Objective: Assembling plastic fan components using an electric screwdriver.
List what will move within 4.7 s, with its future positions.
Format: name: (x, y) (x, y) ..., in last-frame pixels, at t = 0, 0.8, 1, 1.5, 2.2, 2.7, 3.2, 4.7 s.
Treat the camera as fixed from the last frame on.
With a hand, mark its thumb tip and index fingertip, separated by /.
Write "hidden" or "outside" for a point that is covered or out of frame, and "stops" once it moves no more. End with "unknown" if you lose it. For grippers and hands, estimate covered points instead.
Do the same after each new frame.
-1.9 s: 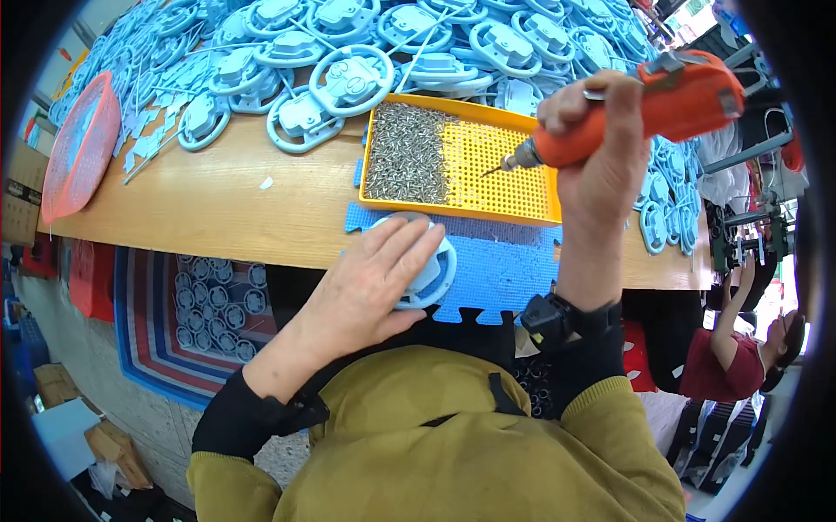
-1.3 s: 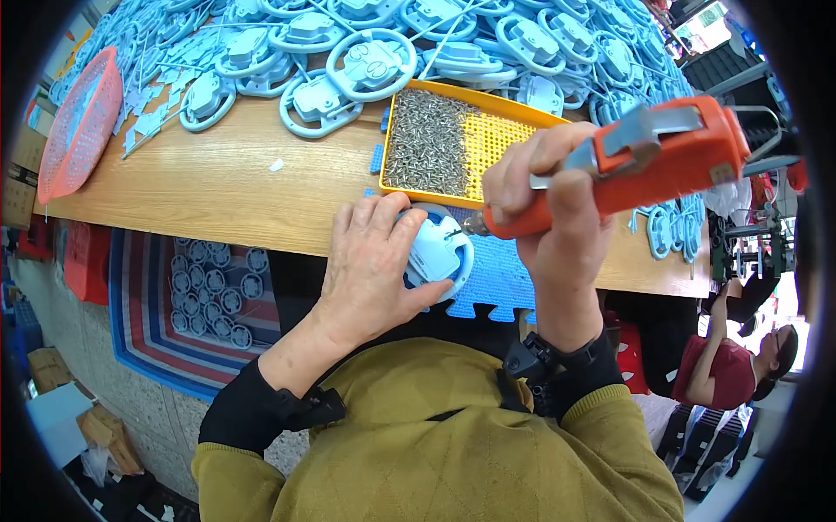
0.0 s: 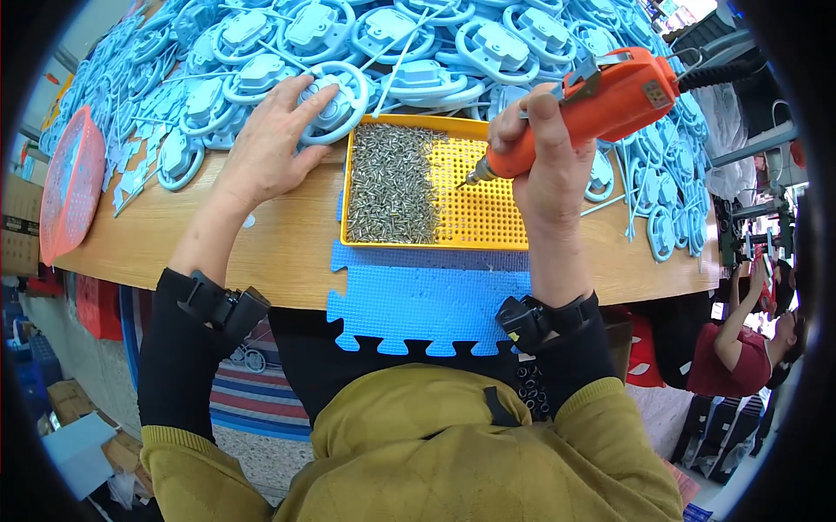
orange electric screwdriver: (588, 112) (693, 222) (553, 348) (481, 253) (589, 229) (614, 159) (612, 160) (583, 309)
light blue plastic wheel with rod: (329, 104) (364, 322) (377, 313) (383, 309) (319, 331) hidden hidden hidden
light blue plastic wheel with rod: (280, 156) (280, 156) (280, 156) (280, 156) (280, 156) (289, 147) (291, 261) (408, 299)
left hand: (315, 143)/(332, 85) (344, 282)/(350, 263) (356, 269)/(349, 245) (400, 325)/(367, 272) (329, 340)/(292, 294) (278, 177)/(272, 124) (273, 290)/(251, 263) (418, 326)/(415, 267)
right hand: (536, 95)/(535, 100) (729, 226)/(651, 163) (498, 406)/(438, 277) (382, 289)/(387, 247) (575, 245)/(512, 199) (571, 159)/(547, 149) (564, 152)/(552, 148) (471, 362)/(479, 286)

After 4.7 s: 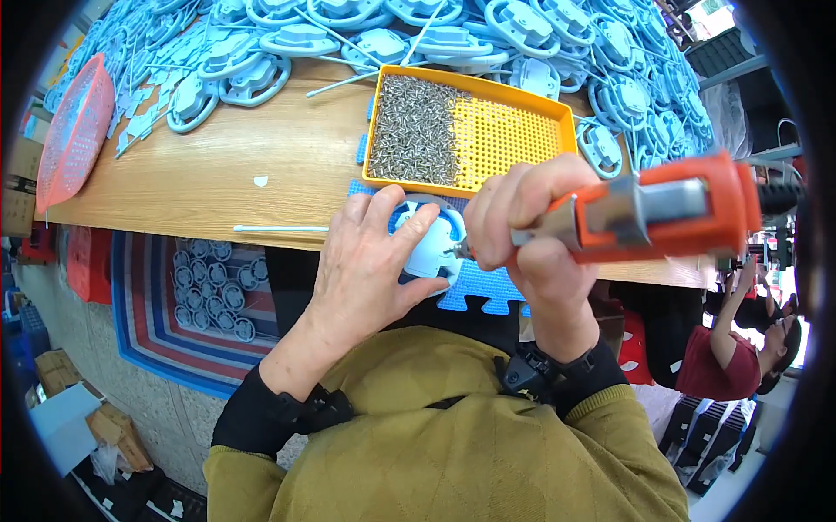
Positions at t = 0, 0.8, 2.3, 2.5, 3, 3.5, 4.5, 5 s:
orange electric screwdriver: (627, 219) (651, 135) (664, 111) (633, 148) (600, 163) (620, 148) (617, 88) (600, 75)
light blue plastic wheel with rod: (232, 55) (234, 66) (438, 244) (436, 244) (431, 245) (383, 275) hidden hidden
light blue plastic wheel with rod: (300, 39) (300, 39) (300, 39) (300, 39) (300, 39) (300, 39) (318, 76) (384, 252)
left hand: (430, 278)/(434, 212) (269, 86)/(235, 49) (417, 285)/(437, 271) (417, 288)/(436, 273) (417, 298)/(436, 274) (352, 315)/(363, 297) (288, 104)/(321, 45) (397, 286)/(398, 233)
right hand: (524, 267)/(518, 205) (655, 149)/(613, 126) (693, 116)/(621, 81) (657, 174)/(560, 128) (486, 226)/(486, 163) (635, 168)/(563, 137) (586, 72)/(561, 71) (553, 57)/(546, 70)

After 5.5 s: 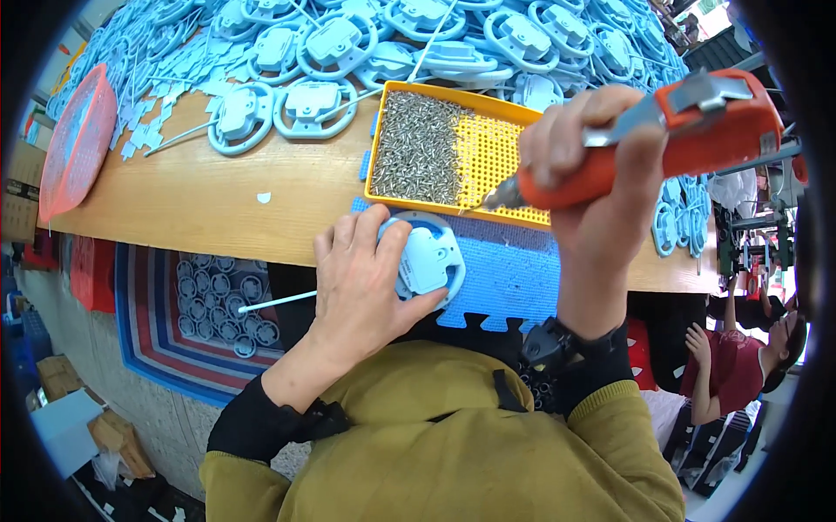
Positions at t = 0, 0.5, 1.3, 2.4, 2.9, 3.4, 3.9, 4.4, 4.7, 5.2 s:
orange electric screwdriver: (647, 144) (604, 198) (630, 112) (648, 104) (615, 248) (565, 252) (556, 201) (698, 168) (676, 170) (699, 137)
light blue plastic wheel with rod: (421, 260) (422, 260) (264, 315) hidden hidden hidden hidden hidden hidden hidden
light blue plastic wheel with rod: (315, 106) (315, 106) (315, 106) (319, 139) (387, 257) (389, 254) (382, 261) hidden hidden hidden
left hand: (429, 292)/(409, 233) (428, 291)/(408, 230) (285, 291)/(253, 210) (294, 162)/(301, 112) (398, 282)/(377, 230) (402, 277)/(384, 229) (399, 283)/(380, 229) (442, 338)/(475, 294) (476, 317)/(510, 285) (487, 321)/(518, 265)
right hand: (656, 140)/(580, 118) (527, 226)/(510, 189) (619, 100)/(581, 92) (636, 80)/(609, 79) (596, 296)/(517, 195) (438, 314)/(453, 230) (402, 267)/(426, 236) (673, 162)/(669, 156) (651, 158)/(656, 156) (670, 120)/(672, 113)

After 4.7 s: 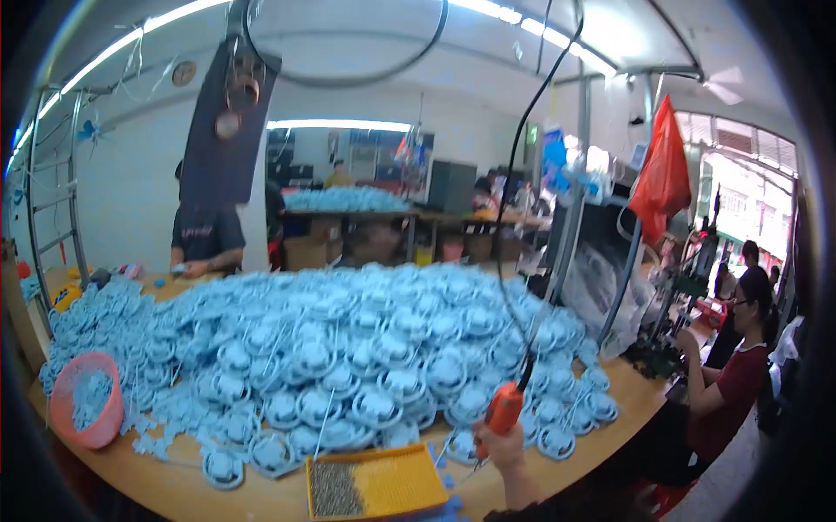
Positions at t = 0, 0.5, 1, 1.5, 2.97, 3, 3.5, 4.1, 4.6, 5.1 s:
orange electric screwdriver: (500, 418) (477, 407) (422, 420) (408, 422) (392, 495) (391, 495) (406, 454) (395, 427) (395, 457) (372, 500)
light blue plastic wheel with rod: (273, 452) (273, 452) (270, 442) (282, 493) outside outside outside (236, 512) stops
light blue plastic wheel with rod: (222, 466) (222, 466) (222, 466) (222, 466) (222, 466) (222, 466) (222, 466) (224, 464) outside outside
left hand: outside outside (276, 454)/(271, 423) (288, 509)/(276, 471) outside/(355, 520) outside/(355, 520) outside/(298, 517) (225, 474)/(211, 445) outside/(338, 520) outside/(346, 520)
right hand: (476, 427)/(482, 421) (451, 415)/(458, 405) (397, 432)/(395, 426) (383, 430)/(384, 428) (375, 512)/(374, 496) (372, 513)/(373, 498) (404, 455)/(389, 452) (377, 428)/(378, 432) (403, 454)/(381, 451) (355, 515)/(358, 501)

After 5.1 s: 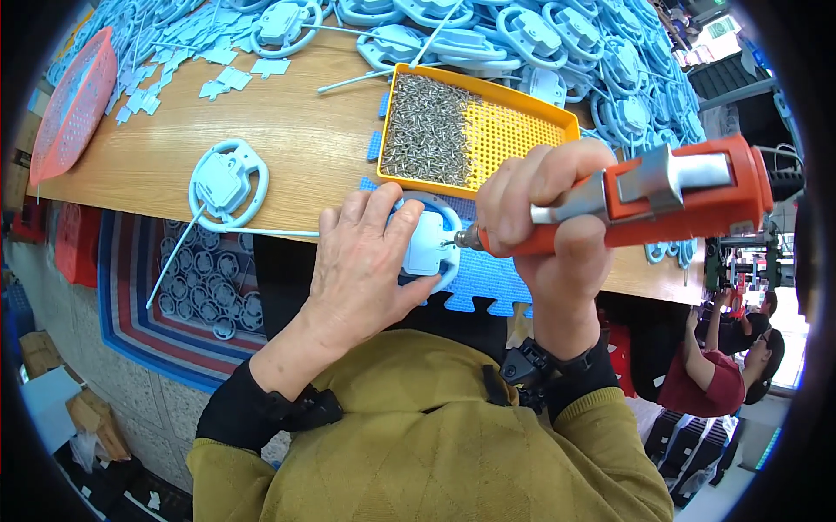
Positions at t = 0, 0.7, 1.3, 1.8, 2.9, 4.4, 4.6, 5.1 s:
orange electric screwdriver: (627, 202) (693, 180) (686, 120) (706, 114) (724, 227) (707, 162) stops
light blue plastic wheel with rod: (227, 184) (206, 183) hidden hidden hidden hidden hidden hidden
light blue plastic wheel with rod: (422, 241) (302, 226) hidden hidden hidden hidden hidden hidden
light blue plastic wheel with rod: (285, 26) (285, 26) (275, 24) (216, 14) hidden hidden hidden (199, 69)
yellow tray of screws: (474, 136) (474, 136) (474, 136) (474, 136) (474, 136) (469, 152) (487, 164) (511, 173)
translucent plastic bag: hidden hidden hidden hidden hidden (563, 270) (582, 311) (557, 332)
left hand: (421, 276)/(419, 208) (306, 265)/(281, 199) (290, 66)/(287, 5) (214, 49)/outside (476, 44)/(509, 23) (340, 147)/(338, 92) (371, 148)/(369, 100) (408, 197)/(395, 111)
right hand: (587, 238)/(536, 181) (707, 200)/(641, 158) (673, 167)/(624, 142) (691, 153)/(653, 134) (690, 213)/(688, 203) (586, 283)/(583, 281) (592, 336)/(586, 332) (448, 358)/(444, 357)

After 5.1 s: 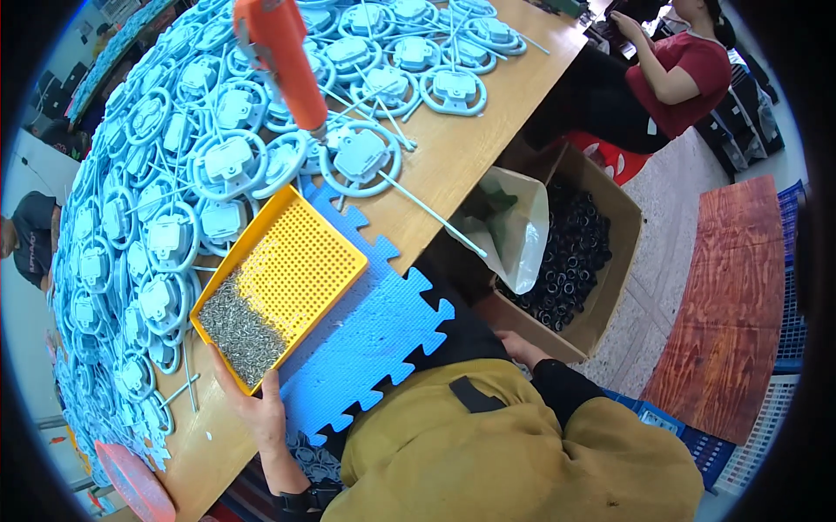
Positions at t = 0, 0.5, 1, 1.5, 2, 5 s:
yellow tray of screws: (278, 287) (282, 280) (297, 260) stops
left hand: (270, 370)/(211, 346) (293, 352)/(221, 329) (254, 397)/(213, 378) (187, 419)/(170, 401) (231, 374)/(202, 361) (357, 408)/(372, 396)

